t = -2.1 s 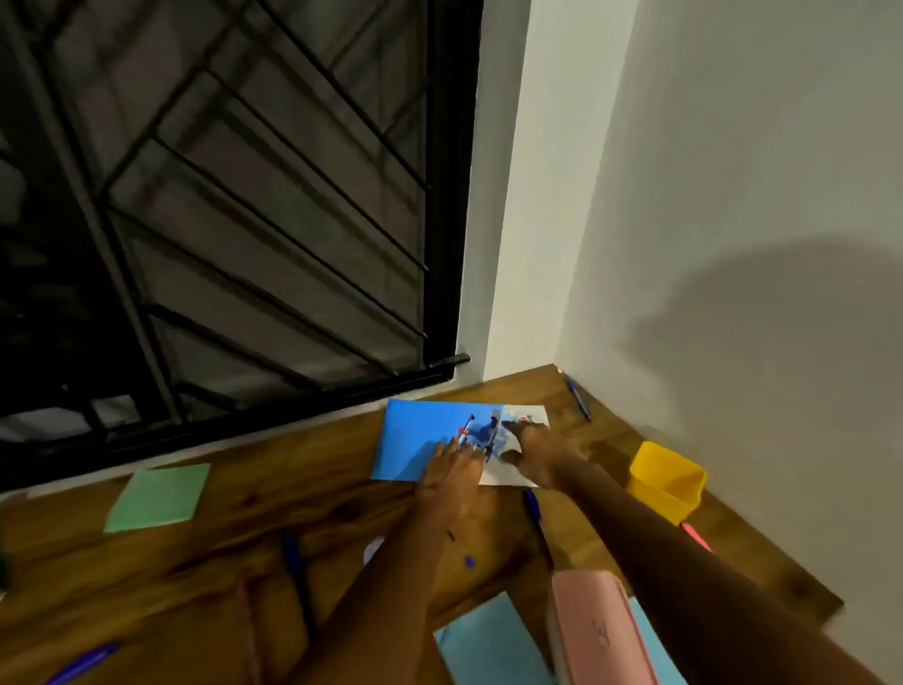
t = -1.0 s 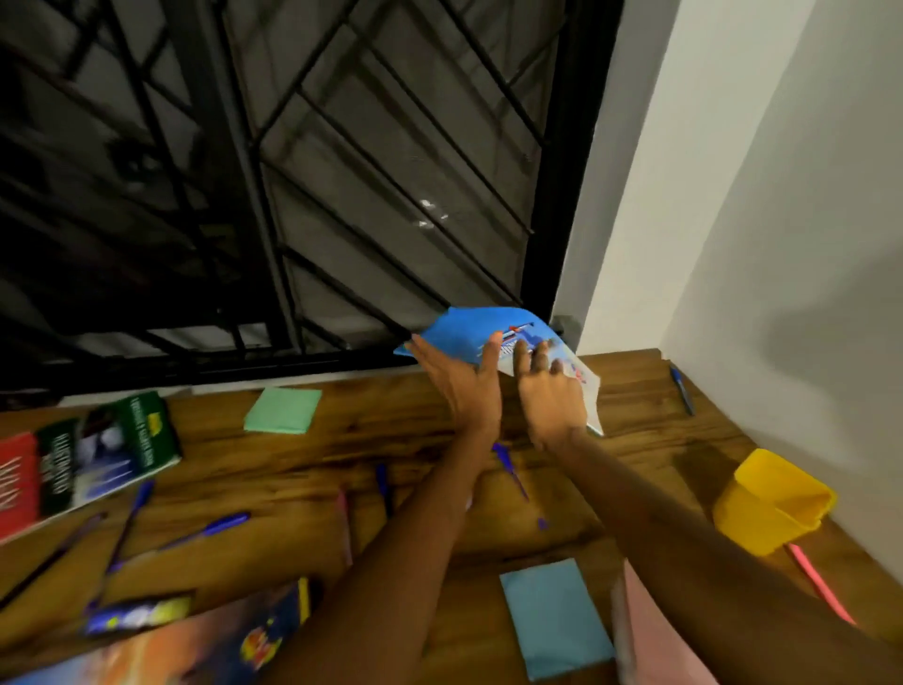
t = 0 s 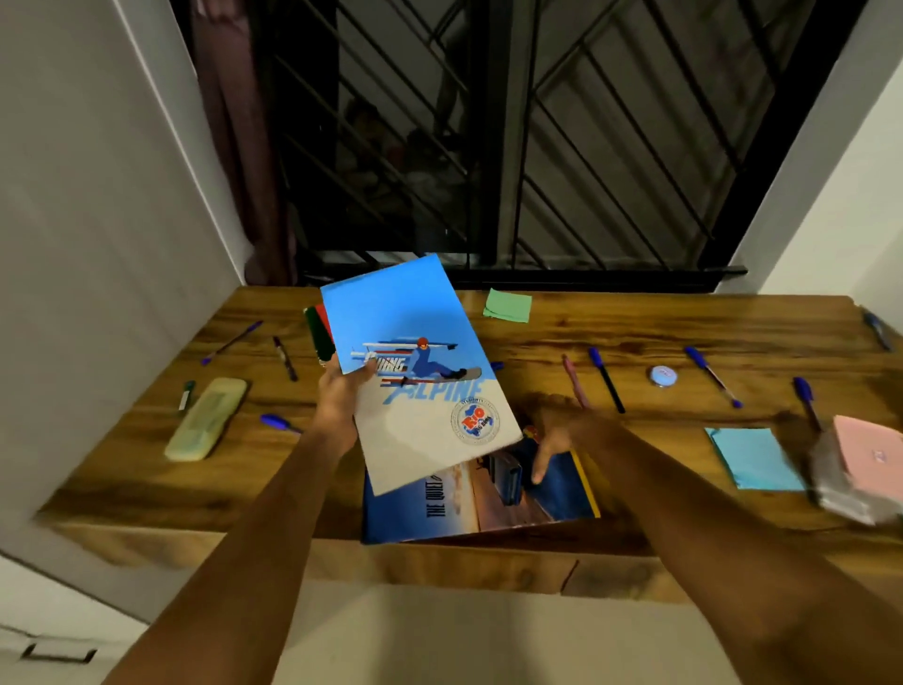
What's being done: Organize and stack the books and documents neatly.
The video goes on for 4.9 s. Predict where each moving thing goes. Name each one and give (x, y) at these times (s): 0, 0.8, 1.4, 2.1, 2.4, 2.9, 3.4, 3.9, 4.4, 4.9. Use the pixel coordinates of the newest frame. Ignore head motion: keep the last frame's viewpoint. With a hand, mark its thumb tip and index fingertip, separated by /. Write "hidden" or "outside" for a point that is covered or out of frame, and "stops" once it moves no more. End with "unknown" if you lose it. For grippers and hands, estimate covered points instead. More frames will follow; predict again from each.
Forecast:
blue and white Alpine notebook: (419, 371) (421, 362) (414, 386) (413, 463) hidden hidden hidden hidden hidden hidden
notebook with sunset car cover: (477, 497) (518, 455) (480, 303) (432, 351) (421, 363) (393, 358) (314, 363) (285, 398) (252, 369) (248, 358)
green and red Book of Why: (319, 331) (319, 331) (319, 331) (319, 331) (319, 331) (319, 331) (319, 331) (319, 331) (319, 331) (401, 332)
blue and yellow glue stick: (442, 446) (442, 446) (442, 446) (442, 446) (442, 446) (442, 446) (425, 508) (434, 409) (433, 419) (433, 419)
left hand: (380, 362)/(372, 353) (363, 350)/(371, 351) (372, 349)/(381, 347) (376, 347)/(374, 346) (361, 346)/(352, 345) (353, 355)/(341, 349) (270, 367)/(266, 360) (229, 377)/(224, 378) (200, 334)/(207, 347) (194, 318)/(203, 331)
right hand: (529, 488)/(524, 416) (552, 402)/(538, 391) (558, 333)/(550, 316) (497, 373)/(495, 350) (484, 397)/(474, 358) (438, 408)/(438, 380) (431, 510)/(432, 495) (437, 411)/(445, 407) (377, 344)/(385, 336) (336, 352)/(350, 344)

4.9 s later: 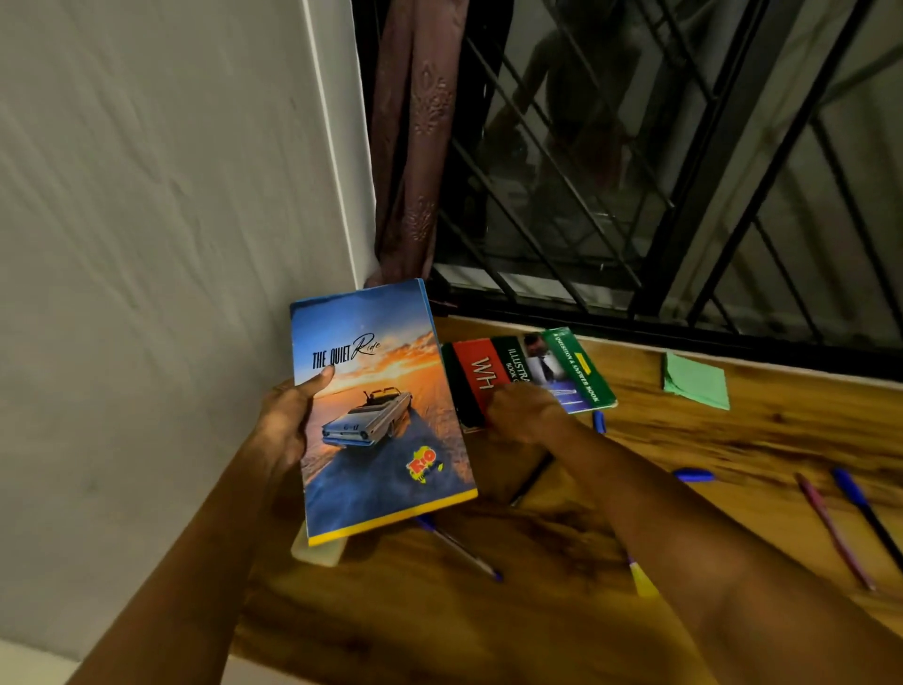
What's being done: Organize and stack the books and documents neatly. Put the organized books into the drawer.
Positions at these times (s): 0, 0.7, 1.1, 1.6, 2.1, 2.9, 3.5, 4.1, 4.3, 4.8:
notebook with sunset car cover: (378, 410) (381, 410) (393, 408) (410, 405) (569, 443) outside outside outside outside hidden
green and red Book of Why: (525, 377) (517, 374) (530, 372) (596, 318) (842, 477) outside outside outside outside outside
left hand: (339, 369)/(340, 380) (341, 369)/(345, 379) (355, 365)/(358, 373) (362, 356)/(361, 363) (593, 372)/(591, 385) outside outside outside outside outside
right hand: (489, 422)/(502, 410) (539, 400)/(594, 376) (539, 408)/(585, 395) (638, 286)/(672, 303) (809, 302)/(820, 316) outside outside outside outside outside

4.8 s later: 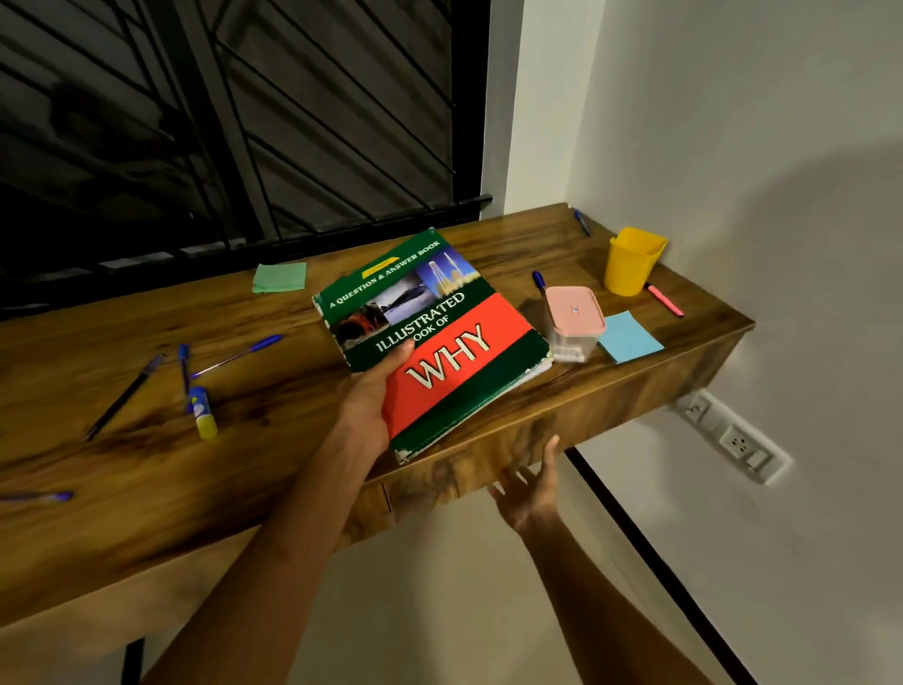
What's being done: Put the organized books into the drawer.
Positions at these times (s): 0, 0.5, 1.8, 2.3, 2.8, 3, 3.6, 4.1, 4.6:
notebook with sunset car cover: hidden hidden (398, 316) (403, 325) (403, 325) (403, 325) (397, 321) (395, 314) (380, 277)
green and red Book of Why: (427, 336) (441, 362) (437, 381) (440, 386) (440, 386) (440, 386) (437, 385) (438, 381) (446, 358)
wooden desk drawer: (571, 419) (578, 416) (594, 444) (615, 468) (633, 492) (638, 500) (632, 511) stops
left hand: (419, 345)/(412, 356) (432, 374)/(429, 384) (419, 391)/(369, 395) (540, 570)/(530, 546) outside/(582, 659) outside (420, 416)/(386, 419) (412, 396)/(418, 404) (413, 383)/(402, 374)
right hand: (549, 432)/(515, 456) (535, 432)/(498, 454) (556, 470)/(519, 488) (622, 533)/(691, 539) (656, 636)/(638, 615) outside/(661, 656) (475, 371)/(501, 369) (458, 349)/(476, 361) (466, 317)/(487, 341)

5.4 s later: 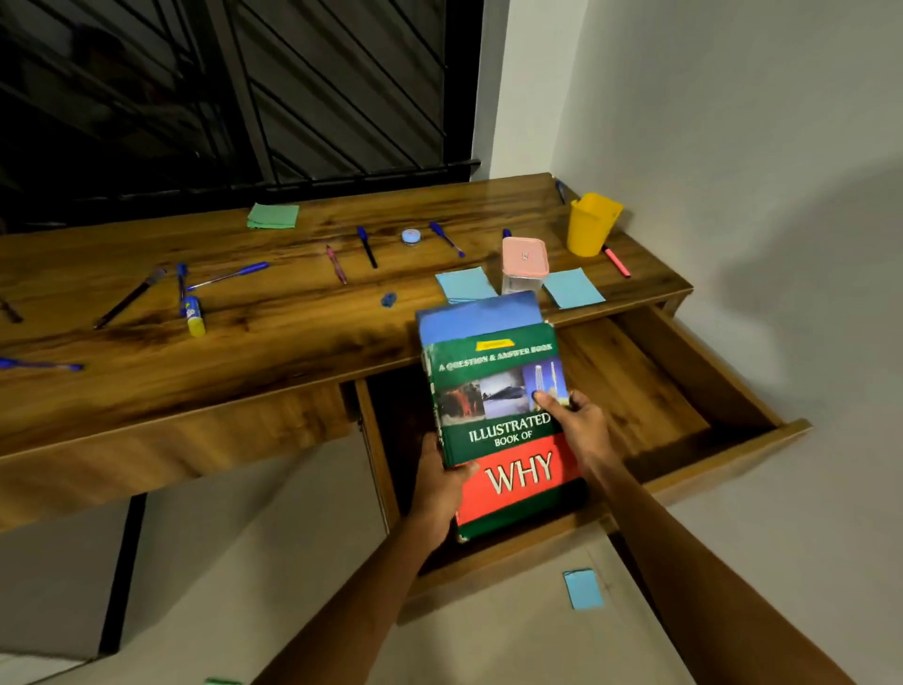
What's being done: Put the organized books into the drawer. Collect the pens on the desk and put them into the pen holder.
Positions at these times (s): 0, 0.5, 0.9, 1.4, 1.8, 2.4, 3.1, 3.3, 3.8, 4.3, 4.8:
notebook with sunset car cover: (480, 318) (625, 310) (618, 384) (433, 375) (431, 381) (428, 380) hidden hidden hidden hidden hidden
green and red Book of Why: (504, 428) (567, 392) (547, 424) (461, 461) (455, 458) (450, 446) (450, 446) hidden hidden hidden hidden
wooden desk drawer: (593, 431) (593, 431) (593, 431) (593, 431) (593, 431) (569, 426) (538, 380) (532, 373) (543, 373) stops
left hand: (477, 465)/(457, 438) (516, 378)/(511, 332) (487, 436)/(479, 422) (463, 467)/(436, 483) (483, 479)/(449, 492) (463, 570)/(487, 459) (418, 415)/(406, 327) (406, 391)/(405, 328) (400, 353)/(405, 334) (432, 264)/(422, 262) (547, 186)/(544, 177)
right hand: (536, 400)/(555, 409) (611, 377)/(598, 402) (586, 398)/(587, 435) (473, 408)/(483, 430) (484, 445)/(507, 437) (522, 574)/(506, 493) (446, 403)/(439, 321) (445, 383)/(443, 327) (444, 350)/(446, 344) (440, 305)/(450, 295) (608, 184)/(629, 195)

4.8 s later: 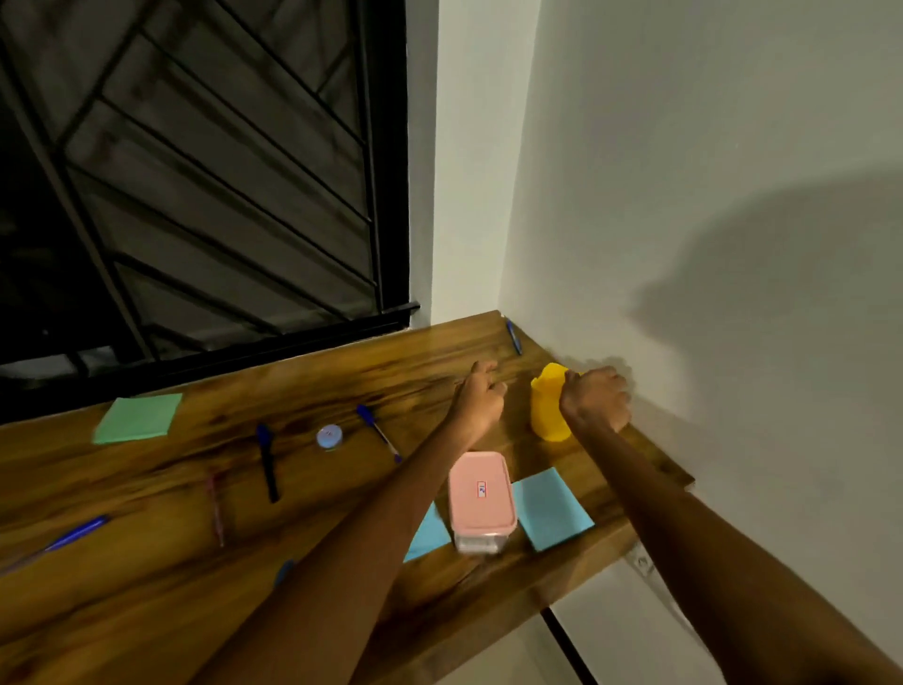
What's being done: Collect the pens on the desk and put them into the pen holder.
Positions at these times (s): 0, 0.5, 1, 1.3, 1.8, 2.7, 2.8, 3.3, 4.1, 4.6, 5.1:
yellow pen holder: (552, 401) (507, 373) (180, 470) (135, 519) stops
slim pink pen: (216, 508) (216, 508) (216, 508) (216, 508) (207, 464) (190, 385) (141, 373) (128, 425) (108, 505) (108, 505) hidden
black pen with blue cap: (267, 460) (267, 460) (267, 460) (267, 460) (260, 437) (257, 366) (228, 358) (118, 469) (117, 495) (117, 495) hidden
clear pen with blue cap: (378, 431) (378, 431) (378, 431) (378, 431) (378, 431) (378, 431) (378, 431) (378, 431) (382, 433) (317, 395) (92, 443)
clear pen with blue cap: (451, 432) (451, 432) (451, 432) (451, 432) (451, 432) (451, 432) (451, 432) (451, 432) (455, 433) (352, 392) (113, 453)
left hand: (501, 384)/(495, 365) (472, 361)/(457, 358) (130, 467)/(130, 481) (83, 522)/(91, 533) (225, 473)/(225, 454) (202, 407)/(169, 399) (154, 394)/(127, 390) (89, 491)/(61, 488) (375, 417)/(372, 418) (321, 398)/(317, 403) (83, 477)/(81, 464)
right hand: (576, 371)/(602, 379) (545, 367)/(546, 370) (206, 441)/(220, 448) (156, 486)/(172, 494) (265, 434)/(272, 440) (235, 396)/(231, 396) (206, 383)/(200, 384) (159, 467)/(146, 477) (445, 416)/(450, 414) (352, 368)/(359, 370) (132, 421)/(138, 409)

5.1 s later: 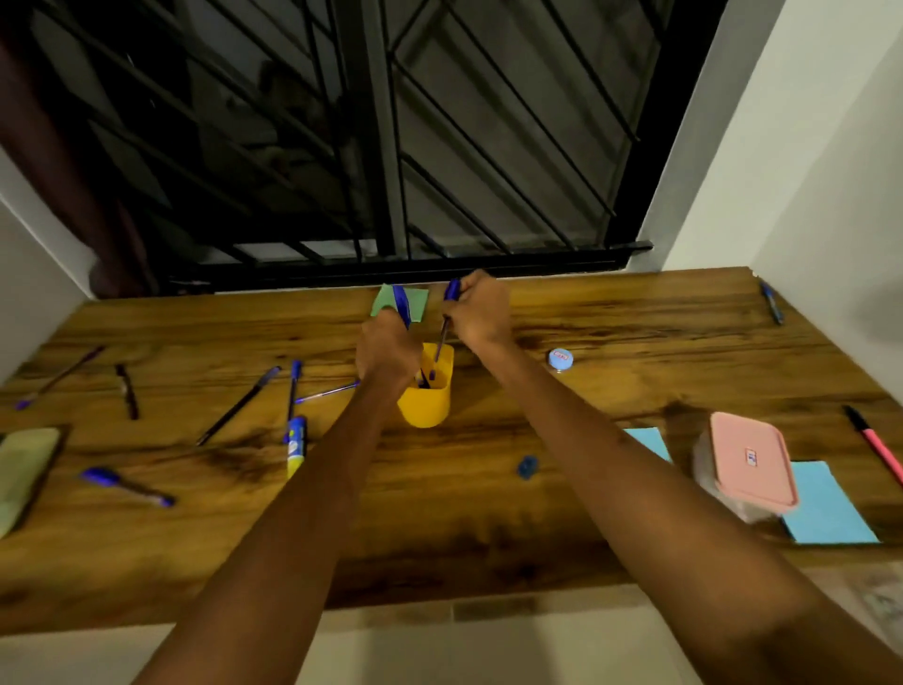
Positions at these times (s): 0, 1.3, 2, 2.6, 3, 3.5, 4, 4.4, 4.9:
blue retractable pen: (772, 302) (781, 292) (752, 296) (469, 300) (394, 350) hidden hidden hidden hidden
bright pink pen with black cap: (875, 441) (899, 437) (811, 358) (498, 312) (413, 353) (418, 365) (422, 375) stops
slim blue ballpoint pen: (293, 391) (293, 391) (293, 391) (293, 391) (293, 391) (293, 391) (293, 392) (297, 389) (282, 365)
clear ballpoint with blue cap: (327, 391) (327, 391) (327, 391) (327, 391) (327, 391) (327, 391) (326, 395) (322, 391) (335, 345)
left hand: (405, 339)/(401, 329) (786, 306)/(771, 300) (759, 301)/(749, 301) (473, 306)/(465, 304) (398, 370)/(391, 362) (274, 374)/(284, 376) (293, 392)/(285, 394) (293, 393)/(285, 393) (283, 391)/(284, 386)
right hand: (443, 302)/(449, 294) (869, 407)/(883, 404) (809, 336)/(806, 343) (504, 290)/(507, 284) (413, 330)/(409, 330) (316, 320)/(304, 328) (335, 393)/(344, 400) (331, 378)/(333, 387) (313, 364)/(322, 363)

